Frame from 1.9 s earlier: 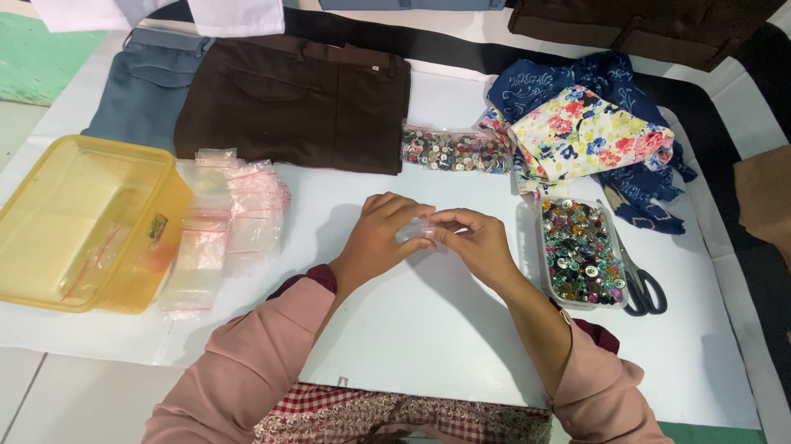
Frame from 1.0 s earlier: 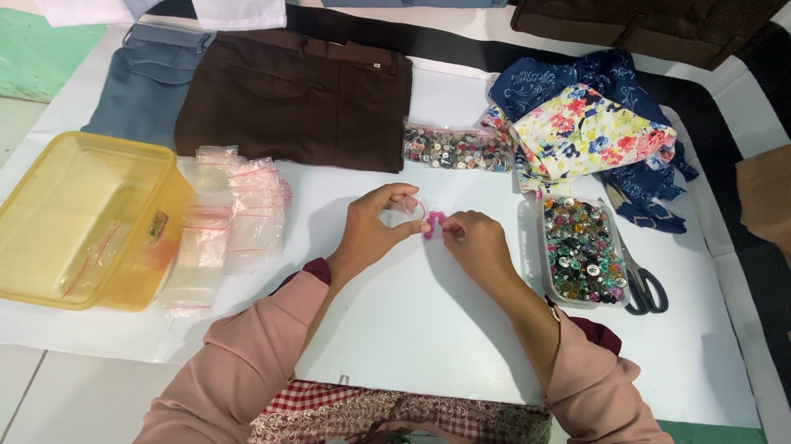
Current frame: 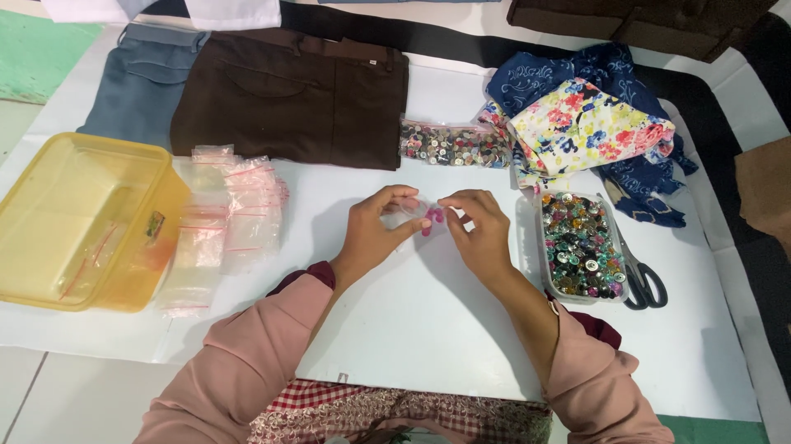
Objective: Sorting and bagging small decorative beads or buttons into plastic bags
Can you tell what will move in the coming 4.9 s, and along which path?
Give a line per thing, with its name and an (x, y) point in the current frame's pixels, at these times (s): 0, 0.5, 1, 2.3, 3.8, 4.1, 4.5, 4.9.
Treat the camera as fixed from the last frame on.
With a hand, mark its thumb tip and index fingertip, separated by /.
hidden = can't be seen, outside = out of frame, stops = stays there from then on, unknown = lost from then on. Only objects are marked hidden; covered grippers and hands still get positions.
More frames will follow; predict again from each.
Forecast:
small clear zip bag: (405, 213) (402, 212) (408, 215) (402, 209) (406, 210) (408, 214) (419, 226) (421, 227)
pink buttons: (433, 220) (430, 220) (437, 215) (426, 227) (410, 211) (412, 216) (416, 232) (417, 234)
left hand: (427, 224)/(416, 195) (425, 221)/(413, 192) (431, 230)/(423, 194) (423, 222)/(416, 189) (425, 225)/(421, 182) (427, 228)/(423, 185) (435, 239)/(435, 194) (436, 244)/(436, 199)
right hand: (447, 209)/(442, 202) (441, 219)/(439, 208) (437, 212)/(437, 198) (441, 215)/(435, 211) (429, 232)/(423, 227) (443, 215)/(439, 210) (436, 216)/(426, 210) (434, 217)/(424, 211)

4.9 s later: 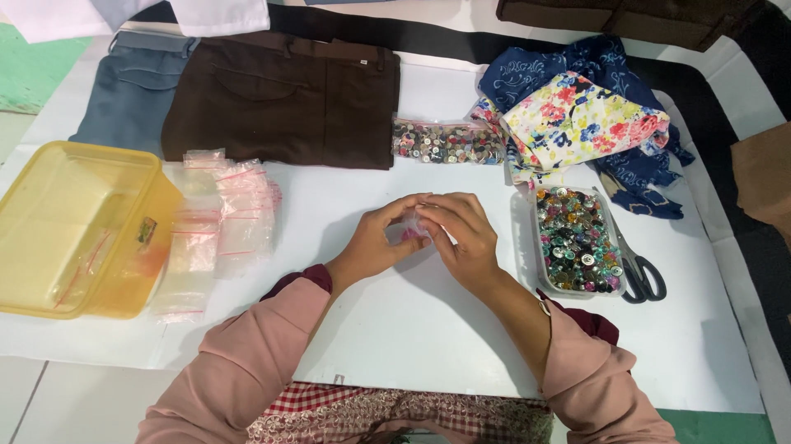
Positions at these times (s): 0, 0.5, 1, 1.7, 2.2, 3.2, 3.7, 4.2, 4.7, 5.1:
small clear zip bag: (413, 226) (408, 218) (412, 220) (411, 220) (317, 215) (128, 255) (130, 262) hidden hidden hidden
pink buttons: (409, 233) (409, 233) (408, 233) (410, 235) (321, 227) (140, 259) (143, 264) hidden hidden hidden
left hand: (429, 242)/(428, 197) (420, 221)/(428, 198) (407, 212)/(413, 206) (405, 212)/(406, 203) (297, 207)/(292, 193) (81, 255)/(90, 247) (82, 261)/(91, 257) (169, 174)/(188, 164) (475, 236)/(482, 217) (566, 262)/(575, 249)
right hand: (425, 215)/(415, 209) (425, 217)/(423, 218) (418, 220)/(435, 184) (411, 236)/(414, 220) (337, 222)/(338, 201) (129, 237)/(128, 245) (122, 250)/(133, 244) (207, 207)/(205, 197) (509, 243)/(508, 227) (626, 264)/(620, 248)

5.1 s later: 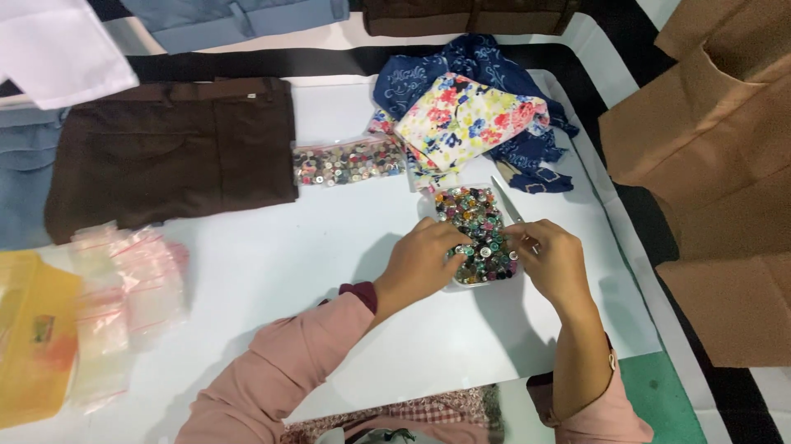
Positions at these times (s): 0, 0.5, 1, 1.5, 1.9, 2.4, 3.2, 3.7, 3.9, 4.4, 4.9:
teal button: hidden hidden hidden hidden (360, 246) (338, 249) stops
teal button: hidden hidden hidden hidden hidden hidden hidden hidden hidden (493, 239) (367, 239)
left hand: (461, 257)/(467, 242) (494, 252)/(489, 242) (497, 243)/(490, 243) (432, 236)/(435, 229) (329, 246)/(332, 239) (325, 256)/(327, 250) (455, 253)/(459, 243) (496, 241)/(494, 232) (497, 240)/(495, 231) (496, 241)/(495, 234) (363, 247)/(362, 239)
right hand: (515, 245)/(507, 232) (501, 245)/(500, 230) (501, 242)/(501, 233) (487, 231)/(485, 221) (365, 252)/(357, 244) (343, 254)/(336, 245) (517, 235)/(514, 225) (520, 246)/(515, 228) (517, 244)/(511, 228) (513, 243)/(510, 230) (519, 239)/(516, 223)

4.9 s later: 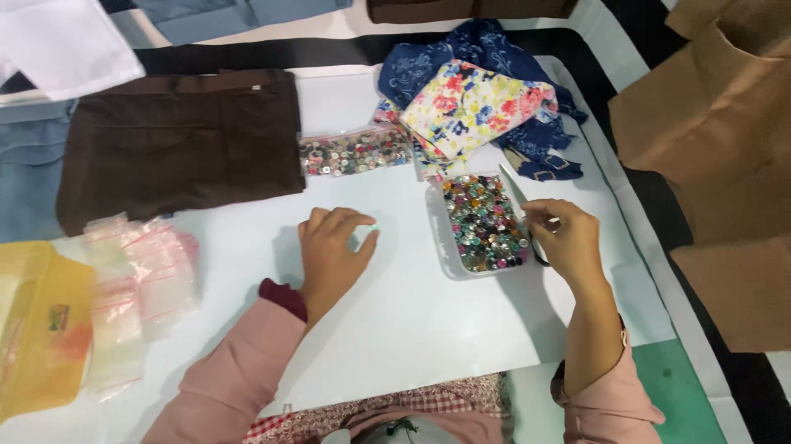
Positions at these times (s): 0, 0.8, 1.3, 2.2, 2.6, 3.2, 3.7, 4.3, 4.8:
teal button: (376, 227) (337, 249) stops
left hand: (372, 235)/(371, 227) (337, 253)/(335, 248) (337, 255)/(333, 240) (482, 217)/(489, 206) (486, 215)/(490, 210) (475, 208)/(485, 199) (337, 236)/(339, 227) (336, 266)/(340, 253) (401, 255)/(408, 247)
right hand: (529, 226)/(525, 209) (356, 251)/(349, 241) (360, 245)/(350, 233) (534, 237)/(524, 213) (527, 235)/(517, 214) (525, 231)/(517, 216) (430, 236)/(421, 224) (360, 260)/(352, 244) (437, 255)/(429, 242)

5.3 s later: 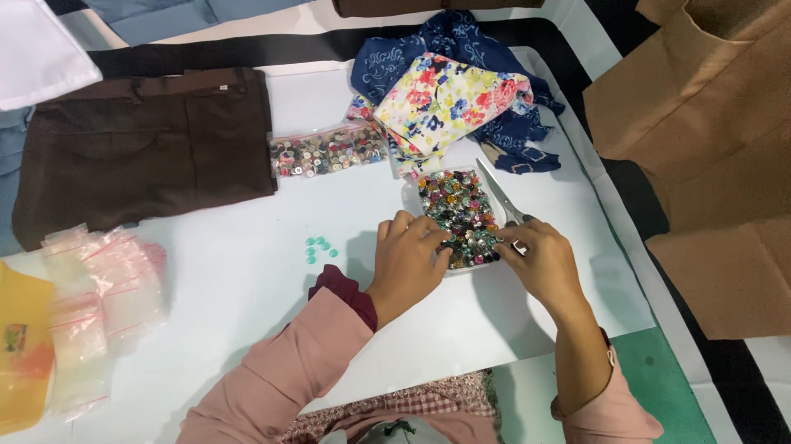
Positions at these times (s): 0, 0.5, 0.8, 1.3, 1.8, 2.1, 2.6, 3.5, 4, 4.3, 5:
small clear zip bag: hidden hidden hidden hidden hidden hidden hidden hidden (122, 334) (103, 332) (230, 285)
teal button: hidden hidden hidden (325, 238) (317, 268) (316, 265) (317, 262) (317, 262) (317, 262) (317, 262) hidden
teal button: hidden hidden hidden (433, 228) (338, 260) (339, 253) (333, 250) (320, 261) (320, 261) (320, 261) hidden
left hand: (447, 249)/(447, 241) (450, 241)/(450, 235) (447, 240)/(445, 234) (320, 246)/(315, 242) (310, 275)/(308, 272) (309, 271)/(306, 268) (292, 276)/(292, 272) (127, 353)/(86, 323) (130, 348)/(100, 325) (116, 351)/(93, 327) (233, 286)/(222, 289)
right hand: (500, 249)/(500, 235) (496, 247)/(496, 235) (494, 246)/(496, 235) (434, 233)/(437, 222) (347, 263)/(346, 256) (345, 260)/(341, 242) (338, 255)/(328, 237) (152, 319)/(137, 320) (139, 315)/(121, 317) (140, 307)/(118, 302) (258, 246)/(244, 235)

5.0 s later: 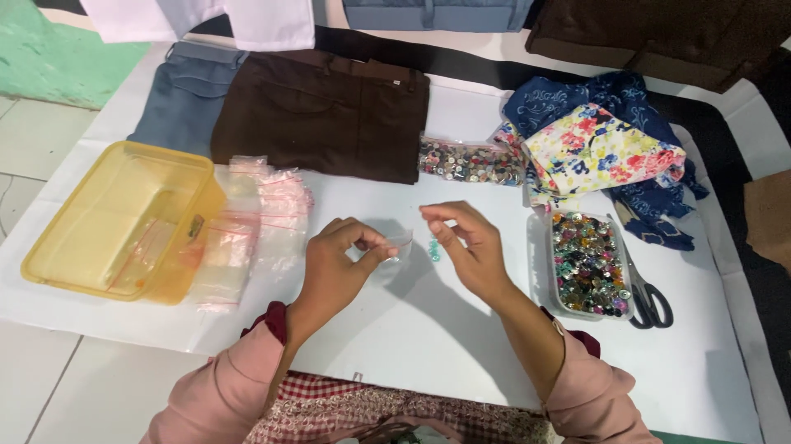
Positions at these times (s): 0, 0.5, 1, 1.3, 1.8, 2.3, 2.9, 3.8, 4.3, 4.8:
small clear zip bag: (391, 247) (424, 229) (424, 237) (422, 228) (415, 230) (418, 233) (414, 237) (416, 228) stops
left hand: (391, 249)/(385, 248) (418, 229)/(417, 228) (432, 249)/(434, 211) (429, 236)/(425, 211) (428, 235)/(424, 212) (434, 239)/(428, 215) (427, 238)/(429, 215) (434, 237)/(423, 196) (431, 240)/(424, 196) (433, 233)/(421, 192)
right hand: (432, 221)/(422, 208) (432, 231)/(432, 222) (435, 236)/(429, 229) (450, 225)/(451, 216) (455, 252)/(457, 245) (441, 217)/(446, 206) (425, 229)/(432, 218) (456, 228)/(454, 218) (430, 226)/(429, 213) (444, 238)/(430, 231)

